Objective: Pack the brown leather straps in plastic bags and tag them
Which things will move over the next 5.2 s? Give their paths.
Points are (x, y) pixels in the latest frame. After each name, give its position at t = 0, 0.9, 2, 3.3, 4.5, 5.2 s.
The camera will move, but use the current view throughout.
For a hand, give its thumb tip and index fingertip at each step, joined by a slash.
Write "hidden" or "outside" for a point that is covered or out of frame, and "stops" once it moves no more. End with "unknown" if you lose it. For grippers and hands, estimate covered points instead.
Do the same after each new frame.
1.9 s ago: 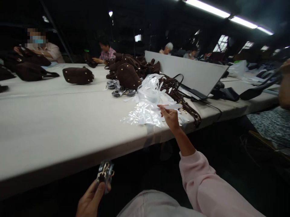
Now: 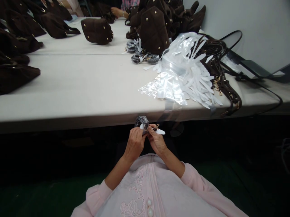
coiled brown strap in plastic sleeve: (142, 124) (143, 128) (148, 137) (155, 148) (155, 152) (155, 153)
white plastic tie tag: (154, 130) (155, 132) (154, 142) (158, 149) (155, 148) (154, 151)
left hand: (146, 134)/(146, 132) (148, 136)/(146, 138) (152, 144)/(150, 147) (157, 154)/(157, 148) (155, 149)/(155, 148) (153, 145)/(152, 148)
right hand: (149, 127)/(150, 126) (151, 129)/(148, 127) (154, 142)/(154, 137) (160, 152)/(157, 152) (155, 146)/(155, 147) (154, 148)/(155, 149)

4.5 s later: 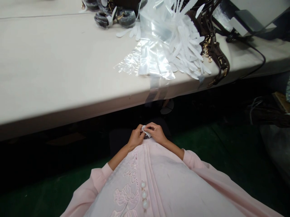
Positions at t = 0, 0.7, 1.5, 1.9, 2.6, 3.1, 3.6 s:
left hand: (145, 131)/(146, 130) (143, 128)/(143, 131) (143, 130)/(143, 132) (142, 128)/(143, 129) (144, 129)/(143, 131) (143, 127)/(142, 130) (144, 125)/(141, 129)
right hand: (144, 129)/(145, 129) (144, 131)/(145, 131) (143, 132)/(145, 132) (144, 130)/(146, 131) (145, 131)/(144, 133) (147, 134)/(148, 136) (144, 133)/(143, 137)

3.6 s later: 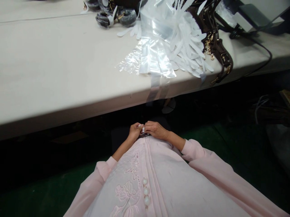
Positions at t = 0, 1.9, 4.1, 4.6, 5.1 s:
coiled brown strap in plastic sleeve: (144, 133) (132, 122) (88, 27) stops
white plastic tie tag: (142, 128) (136, 113) (95, 14) stops
brown leather strap with gold clasps: hidden hidden outside hidden (203, 82)
left hand: (145, 124)/(142, 128) (106, 88)/(116, 100) unknown
right hand: (144, 132)/(144, 135) (125, 126)/(122, 121) (222, 0)/outside unknown

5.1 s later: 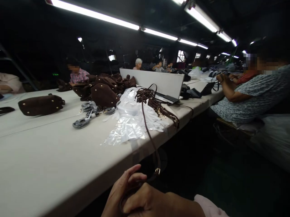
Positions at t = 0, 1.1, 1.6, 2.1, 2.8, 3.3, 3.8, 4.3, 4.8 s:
brown leather strap with gold clasps: (153, 145) (149, 151) (161, 161) (122, 210) outside outside (103, 206) (100, 210) (120, 198)
left hand: (126, 170)/(138, 167) (141, 186)/(145, 181) outside outside outside outside outside outside outside/(115, 214)
right hand: outside (147, 165)/(139, 161) (199, 125)/(201, 121) (173, 168)/(173, 168) outside (114, 207)/outside (109, 214)/(108, 215) (114, 193)/(103, 215) (129, 170)/(124, 169)

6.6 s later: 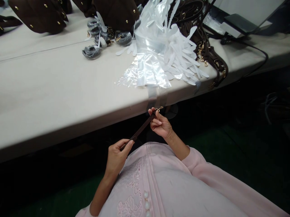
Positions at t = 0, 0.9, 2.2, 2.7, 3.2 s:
brown leather strap with gold clasps: (142, 128) (139, 129) (149, 126) (150, 136) hidden
left hand: (135, 141)/(134, 144) (137, 132)/(139, 136) (135, 139)/(137, 141) (136, 129)/(138, 126) (138, 132)/(140, 131)
right hand: (155, 111)/(152, 110) (141, 127)/(137, 124) (153, 115)/(145, 114) (157, 132)/(149, 146) unknown

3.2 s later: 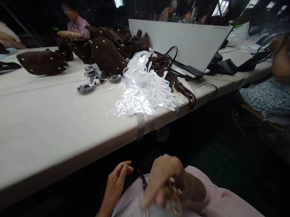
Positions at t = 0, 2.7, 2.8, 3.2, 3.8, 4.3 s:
brown leather strap with gold clasps: hidden (88, 169) (90, 160) (98, 151) (122, 181) (138, 178)
clear narrow plastic bag: hidden (14, 169) (22, 171) (58, 182) (91, 192) (118, 176)

